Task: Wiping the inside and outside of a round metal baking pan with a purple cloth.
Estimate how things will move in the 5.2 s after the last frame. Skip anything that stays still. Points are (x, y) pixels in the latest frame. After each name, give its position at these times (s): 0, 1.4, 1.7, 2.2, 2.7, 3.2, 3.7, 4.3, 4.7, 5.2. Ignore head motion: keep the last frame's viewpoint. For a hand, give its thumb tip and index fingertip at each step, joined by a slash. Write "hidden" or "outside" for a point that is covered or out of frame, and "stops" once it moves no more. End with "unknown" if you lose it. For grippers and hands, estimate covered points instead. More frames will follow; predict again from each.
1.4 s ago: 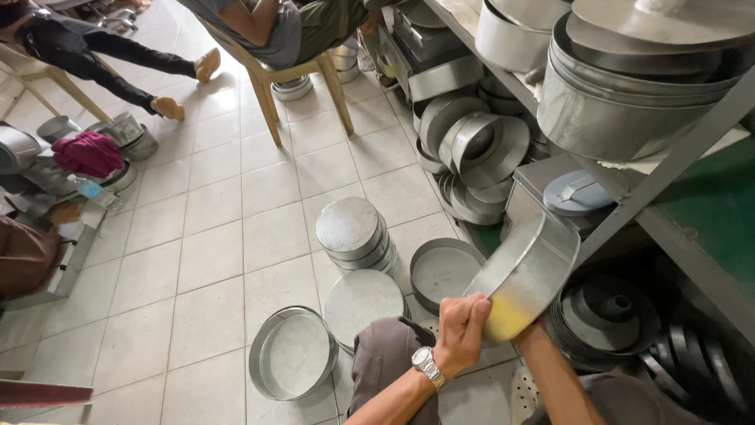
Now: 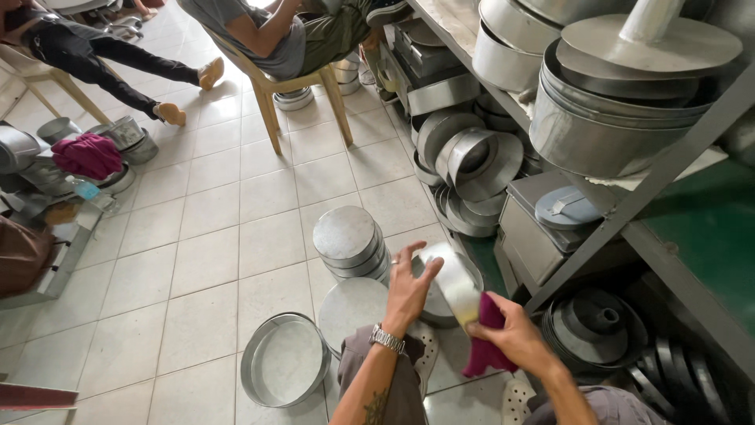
purple cloth: (487, 338) (500, 326) (507, 323) (484, 324) (528, 325) outside outside hidden hidden hidden
round metal baking pan: (454, 283) (490, 272) (495, 300) (487, 283) (490, 320) (536, 325) outside hidden hidden hidden
left hand: (440, 259)/(427, 245) (484, 324)/(467, 268) (497, 320)/(472, 269) (489, 302)/(461, 258) (437, 300)/(445, 264) (459, 279)/(468, 256) outside unknown
right hand: (464, 327)/(468, 310) (503, 306)/(505, 293) (499, 305)/(509, 297) (482, 303)/(485, 299) (531, 299)/(517, 266) (661, 383)/(667, 329) outside unknown

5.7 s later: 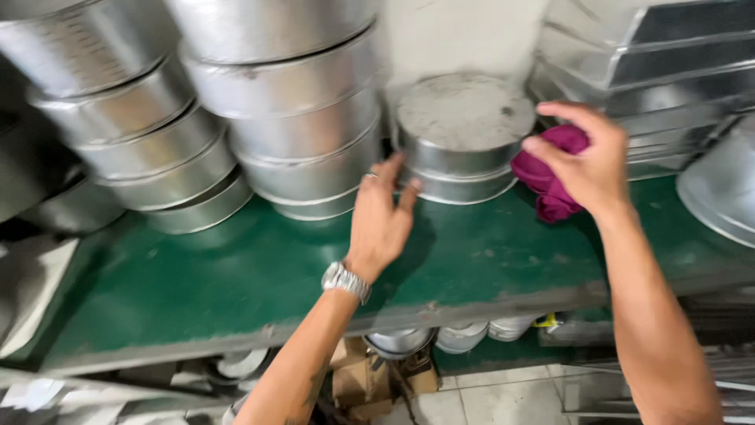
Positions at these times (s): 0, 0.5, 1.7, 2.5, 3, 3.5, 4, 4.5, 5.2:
purple cloth: (551, 171) (267, 303) outside outside outside outside outside outside outside
left hand: (415, 184)/(405, 153) (240, 304)/(240, 297) outside outside outside outside outside outside outside
right hand: (528, 140)/(541, 109) (244, 267)/(244, 252) outside outside outside outside outside outside outside

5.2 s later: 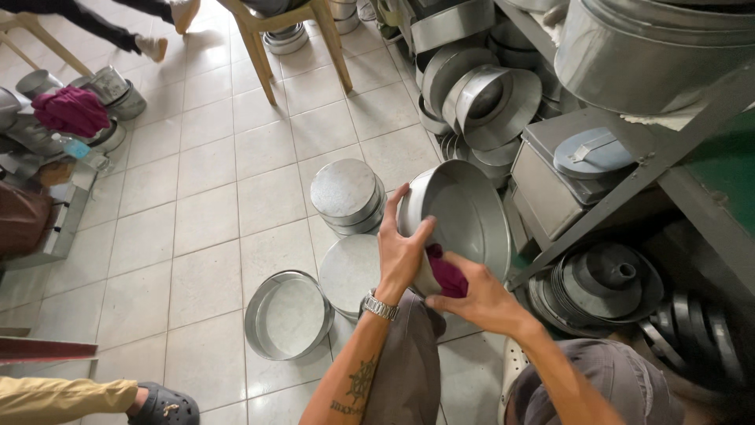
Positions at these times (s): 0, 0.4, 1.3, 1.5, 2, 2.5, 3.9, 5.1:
purple cloth: (446, 273) (480, 252) (485, 259) (448, 293) (493, 225) (502, 237) (521, 234) (460, 258)
round metal baking pan: (458, 230) (464, 258) (482, 270) (473, 246) (467, 266) (459, 268) (467, 272) (466, 267)
left hand: (434, 218)/(406, 179) (451, 242)/(427, 205) (466, 261)/(446, 221) (424, 234)/(414, 212) (425, 238)/(416, 210) (425, 244)/(414, 215) (447, 260)/(441, 277) (432, 248)/(442, 278)
right hand: (425, 297)/(434, 283) (480, 253)/(490, 245) (473, 248)/(476, 252) (442, 303)/(433, 307) (478, 252)/(477, 229) (490, 261)/(485, 247) (527, 261)/(517, 233) (463, 304)/(435, 279)

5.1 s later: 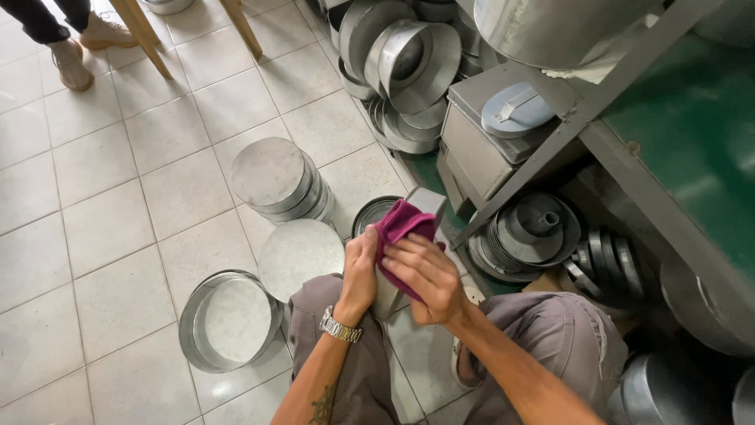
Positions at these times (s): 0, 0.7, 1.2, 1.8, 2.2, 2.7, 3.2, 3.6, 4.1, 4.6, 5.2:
purple cloth: (401, 236) (450, 212) (420, 202) (454, 248) (427, 209) (399, 222) (465, 209) (437, 265) (454, 242) (396, 244) (458, 210)
round metal baking pan: (408, 242) (416, 263) (402, 268) (429, 239) (407, 272) (400, 260) (435, 249) (433, 228) (430, 229) (442, 223) (435, 266)
left hand: (371, 227)/(385, 256) (377, 271)/(399, 250) (393, 234)/(396, 252) (397, 260)/(406, 243) (402, 228)/(390, 252) (369, 219)/(394, 240) (424, 243)/(416, 260) (408, 241)/(395, 266) (398, 245)/(401, 262) (388, 239)/(400, 250) (418, 256)/(408, 281)
right hand: (410, 285)/(378, 262) (465, 220)/(450, 197) (439, 226)/(410, 223) (473, 214)/(466, 208) (443, 238)/(426, 228) (391, 256)/(386, 244) (479, 201)/(465, 199) (440, 225)/(433, 233) (469, 218)/(465, 217) (404, 266)/(387, 251) (483, 194)/(462, 201)

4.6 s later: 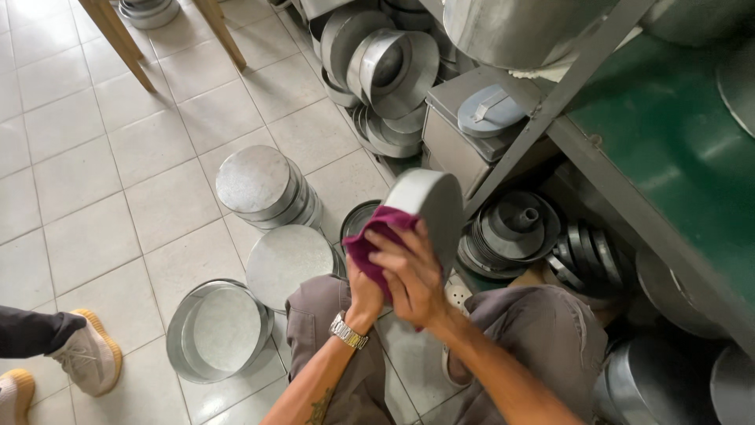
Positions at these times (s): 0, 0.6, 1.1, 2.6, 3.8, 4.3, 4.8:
purple cloth: (377, 246) (437, 211) (449, 281) (396, 297) (437, 243) (424, 253) (413, 256)
round metal baking pan: (422, 224) (417, 267) (406, 276) (409, 236) (413, 227) stops
left hand: (371, 242)/(384, 253) (401, 258)/(393, 283) (404, 254)/(383, 267) (380, 234)/(365, 195) (405, 275)/(385, 211) (401, 263)/(379, 210) (392, 260)/(372, 205)
right hand: (386, 267)/(369, 254) (460, 195)/(440, 202) (426, 305)/(422, 267) (383, 281)/(367, 255) (441, 220)/(446, 216) (425, 232)/(431, 217) (416, 238)/(422, 226)

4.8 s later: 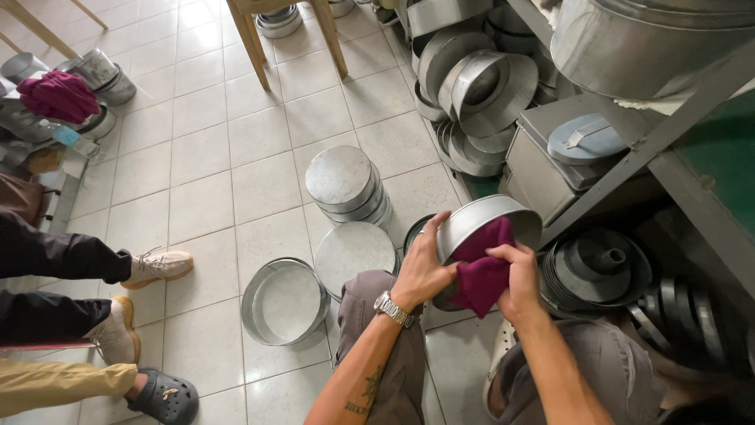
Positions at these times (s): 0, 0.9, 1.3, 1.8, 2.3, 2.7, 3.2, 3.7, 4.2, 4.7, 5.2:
purple cloth: (481, 269) (498, 263) (491, 264) (471, 272) (483, 264) (487, 259) (477, 220) (489, 221) (448, 308) (449, 290) (532, 264)
round metal baking pan: (486, 240) (487, 234) (483, 237) (476, 236) (483, 235) (486, 242) (483, 249) (465, 248) (461, 229) (460, 237) (486, 276)
left hand: (462, 266)/(451, 210) (465, 273)/(453, 218) (467, 275)/(458, 218) (460, 268)/(454, 211) (475, 269)/(460, 200) (468, 266)/(455, 202) (430, 237)/(420, 202) (432, 232)/(416, 202) (428, 222)/(408, 193) (412, 208)/(399, 194) (468, 254)/(453, 267)
right hand: (488, 252)/(496, 242) (503, 240)/(511, 232) (503, 239)/(510, 238) (476, 250)/(489, 241) (484, 244)/(494, 233) (489, 241)/(500, 232) (486, 260)/(471, 218) (493, 251)/(483, 219) (446, 297)/(418, 270) (456, 302)/(439, 289) (525, 252)/(515, 234)

